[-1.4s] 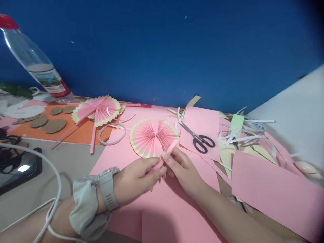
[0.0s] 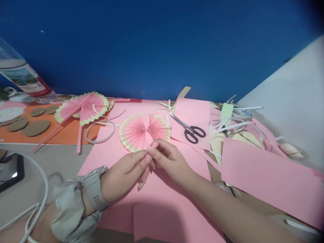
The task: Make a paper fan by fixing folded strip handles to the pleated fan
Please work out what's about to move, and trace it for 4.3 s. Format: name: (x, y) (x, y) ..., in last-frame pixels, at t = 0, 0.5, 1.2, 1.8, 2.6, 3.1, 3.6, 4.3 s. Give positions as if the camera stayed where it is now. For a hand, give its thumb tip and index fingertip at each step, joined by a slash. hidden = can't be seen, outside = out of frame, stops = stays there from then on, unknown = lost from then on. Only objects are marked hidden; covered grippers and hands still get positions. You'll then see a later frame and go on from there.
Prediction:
folded pink paper strip: (148, 153) (149, 152) (149, 152) (148, 151) (151, 153) (154, 156) (152, 154) (152, 152)
right hand: (150, 148)/(153, 158) (151, 148)/(153, 155) (152, 147)/(153, 157) (152, 148)/(152, 157) (152, 151)/(156, 166) (162, 140)/(167, 157) (156, 144)/(161, 161) (152, 147)/(155, 164)

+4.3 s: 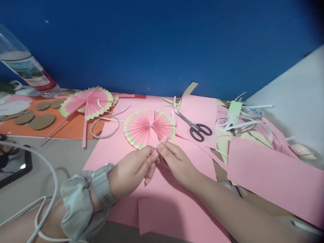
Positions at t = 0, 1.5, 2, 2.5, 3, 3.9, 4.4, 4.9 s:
folded pink paper strip: (157, 148) (160, 145) (161, 147) (163, 142) (164, 143) (169, 139) (178, 141) (176, 140)

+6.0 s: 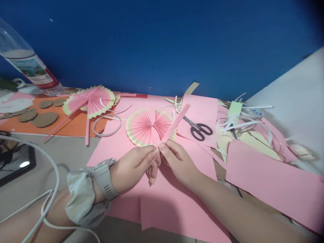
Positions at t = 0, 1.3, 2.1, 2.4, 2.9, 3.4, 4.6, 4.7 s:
folded pink paper strip: (171, 130) (179, 128) (208, 137) (204, 145) (188, 134) (178, 142) (168, 147) (162, 149)
left hand: (158, 149)/(157, 167) (157, 147)/(157, 164) (161, 152)/(158, 162) (159, 154)/(154, 164) (162, 152)/(158, 161) (163, 158)/(157, 168) stops
right hand: (159, 142)/(163, 158) (161, 141)/(164, 158) (162, 145)/(165, 163) (159, 148)/(163, 162) (169, 136)/(175, 158) (198, 119)/(192, 135) (184, 124)/(172, 128) (178, 130)/(168, 131)

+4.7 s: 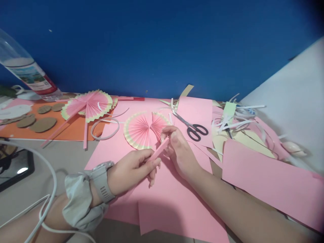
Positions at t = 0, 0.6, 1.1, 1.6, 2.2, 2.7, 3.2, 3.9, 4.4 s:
folded pink paper strip: (159, 151) (154, 168) (155, 169) (154, 165) (152, 161) (151, 158) (150, 151) (140, 145) (137, 152)
left hand: (161, 159)/(158, 170) (157, 155)/(163, 168) (161, 159)/(161, 167) (157, 151)/(160, 163) (156, 155)/(151, 163) (152, 149)/(144, 161) (148, 144)/(145, 158) (145, 137)/(139, 146) (123, 124)/(119, 138)
right hand: (173, 131)/(164, 133) (164, 136)/(166, 144) (155, 151)/(155, 141) (157, 143)/(154, 142) (154, 145)/(155, 155) (154, 149)/(162, 158) (152, 154)/(159, 160) (144, 157)/(157, 165) (148, 175)/(160, 175)

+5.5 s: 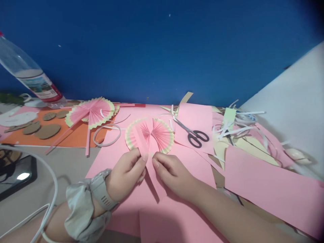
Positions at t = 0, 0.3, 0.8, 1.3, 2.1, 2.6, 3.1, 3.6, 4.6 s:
folded pink paper strip: (148, 159) (149, 160) (151, 163) (152, 167) (152, 168) (152, 169) (151, 173) (152, 177) (147, 161)
left hand: (150, 153)/(145, 169) (151, 157)/(150, 169) (152, 161)/(149, 173) (150, 160)/(147, 178) (153, 164)/(146, 175) (152, 162)/(142, 173) (155, 160)/(155, 170) (156, 164)/(160, 173) (155, 162)/(153, 173)
right hand: (154, 162)/(163, 172) (154, 161)/(161, 172) (155, 162)/(160, 168) (155, 161)/(163, 171) (156, 163)/(162, 172) (156, 165)/(164, 170) (153, 162)/(161, 172) (152, 164)/(159, 172) (156, 154)/(158, 162)

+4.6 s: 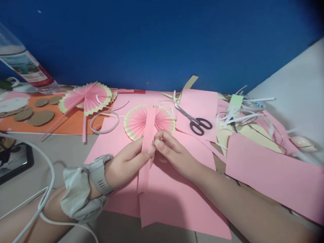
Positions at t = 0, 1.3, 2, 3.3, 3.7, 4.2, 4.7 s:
folded pink paper strip: (147, 147) (159, 133) (159, 133) (155, 136) (156, 139) (156, 138) (154, 141)
right hand: (156, 140)/(159, 148) (159, 133)/(160, 143) (159, 134)/(162, 144) (156, 138)/(162, 144) (161, 132)/(168, 141) (156, 136)/(162, 145) (158, 133)/(164, 144)

